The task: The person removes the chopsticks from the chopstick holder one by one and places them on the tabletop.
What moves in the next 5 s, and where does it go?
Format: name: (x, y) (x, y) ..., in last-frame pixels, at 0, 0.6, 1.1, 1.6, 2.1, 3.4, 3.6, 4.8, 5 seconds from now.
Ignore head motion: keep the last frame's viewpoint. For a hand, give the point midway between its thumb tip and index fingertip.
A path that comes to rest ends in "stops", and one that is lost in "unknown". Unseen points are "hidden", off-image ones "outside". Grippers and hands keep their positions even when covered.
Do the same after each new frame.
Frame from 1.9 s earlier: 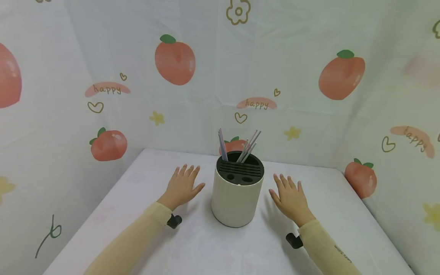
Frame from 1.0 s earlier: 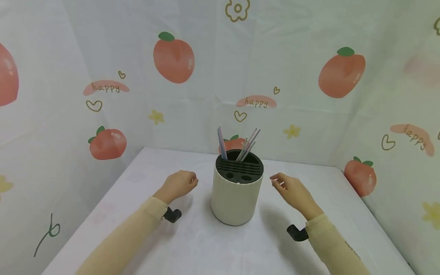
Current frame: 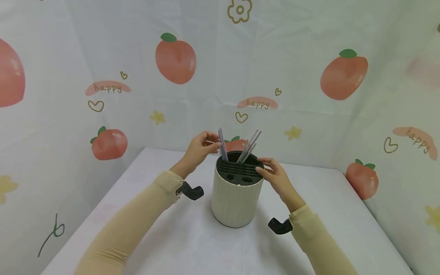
blue chopstick: (223, 144) (224, 144) (217, 126) (185, 131) (193, 202) (193, 209) stops
left hand: (218, 142) (220, 146) (211, 110) (181, 104) (196, 177) (196, 170) (199, 154) (220, 148) (219, 145)

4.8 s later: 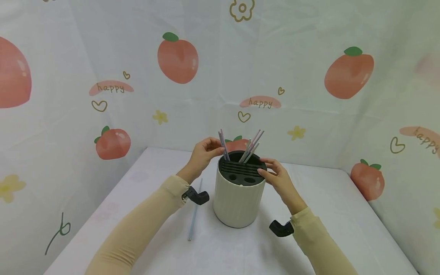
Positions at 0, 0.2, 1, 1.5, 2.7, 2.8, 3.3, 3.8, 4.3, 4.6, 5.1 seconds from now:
blue chopstick: (225, 145) (224, 144) (190, 133) (189, 198) (190, 209) stops
pink chopstick: hidden hidden (222, 146) (222, 146) (222, 146) (222, 146) (222, 146) (222, 146) (222, 145) (222, 144) (206, 119)
left hand: (222, 148) (221, 145) (185, 109) (191, 173) (194, 191) (194, 190) (201, 161) (216, 142) (219, 146) (219, 142) (196, 99)

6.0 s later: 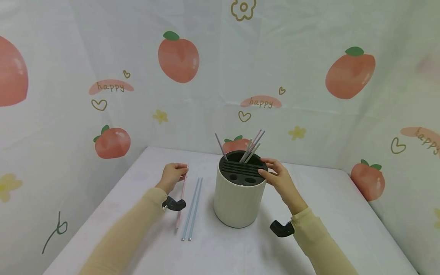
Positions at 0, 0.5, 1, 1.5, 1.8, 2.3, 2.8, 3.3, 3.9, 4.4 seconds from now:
pink chopstick: (182, 199) (181, 207) stops
purple chopstick: (221, 147) (221, 147) (221, 147) (221, 147) (221, 147) (221, 147) (221, 146) (221, 140) (189, 131) (177, 194)
left hand: (185, 168) (186, 184) (188, 188) (188, 187) (196, 170) (213, 141) (221, 148) (219, 136) (185, 108) (180, 167)

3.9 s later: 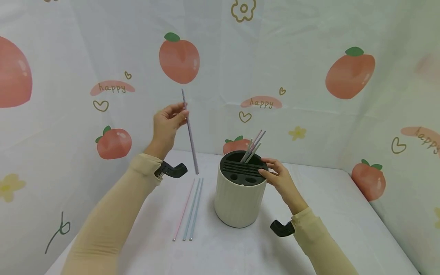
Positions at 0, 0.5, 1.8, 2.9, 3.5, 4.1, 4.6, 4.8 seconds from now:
purple chopstick: (190, 131) (178, 193) (179, 209) stops
pale green chopstick: (247, 150) (247, 150) (247, 150) (247, 150) (247, 151) (231, 120) (186, 148) (177, 173)
left hand: (186, 108) (181, 167) (184, 190) (219, 135) (249, 151) (226, 103) (186, 116) (180, 144)

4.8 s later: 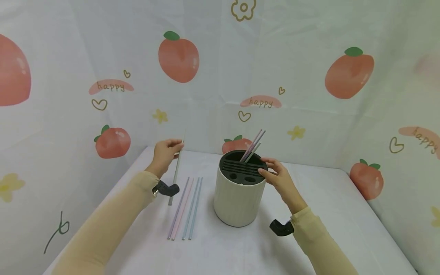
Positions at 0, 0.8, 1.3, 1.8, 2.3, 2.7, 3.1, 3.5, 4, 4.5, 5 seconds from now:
pale green chopstick: (177, 173) (172, 205) stops
pale green chopstick: (252, 153) (252, 153) (252, 153) (252, 153) (252, 153) (252, 153) (252, 153) (251, 153) (220, 108) (175, 163) (167, 200)
left hand: (180, 143) (177, 184) (178, 188) (177, 187) (184, 159) (221, 138) (251, 147) (253, 153) (216, 88) (176, 132) (172, 175)

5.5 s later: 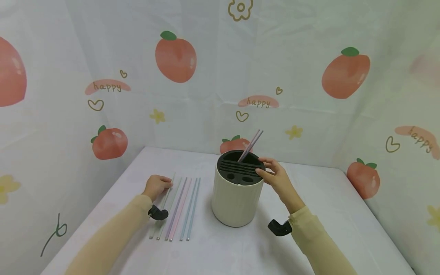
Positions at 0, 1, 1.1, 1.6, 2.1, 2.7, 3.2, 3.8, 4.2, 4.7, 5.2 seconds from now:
pink chopstick: (248, 145) (248, 145) (248, 145) (248, 145) (248, 145) (249, 145) (247, 146) (234, 124) (192, 121) (163, 170) (157, 202)
left hand: (168, 186) (171, 189) (171, 189) (174, 168) (215, 125) (251, 136) (253, 144) (232, 102) (188, 90) (164, 143) (162, 176)

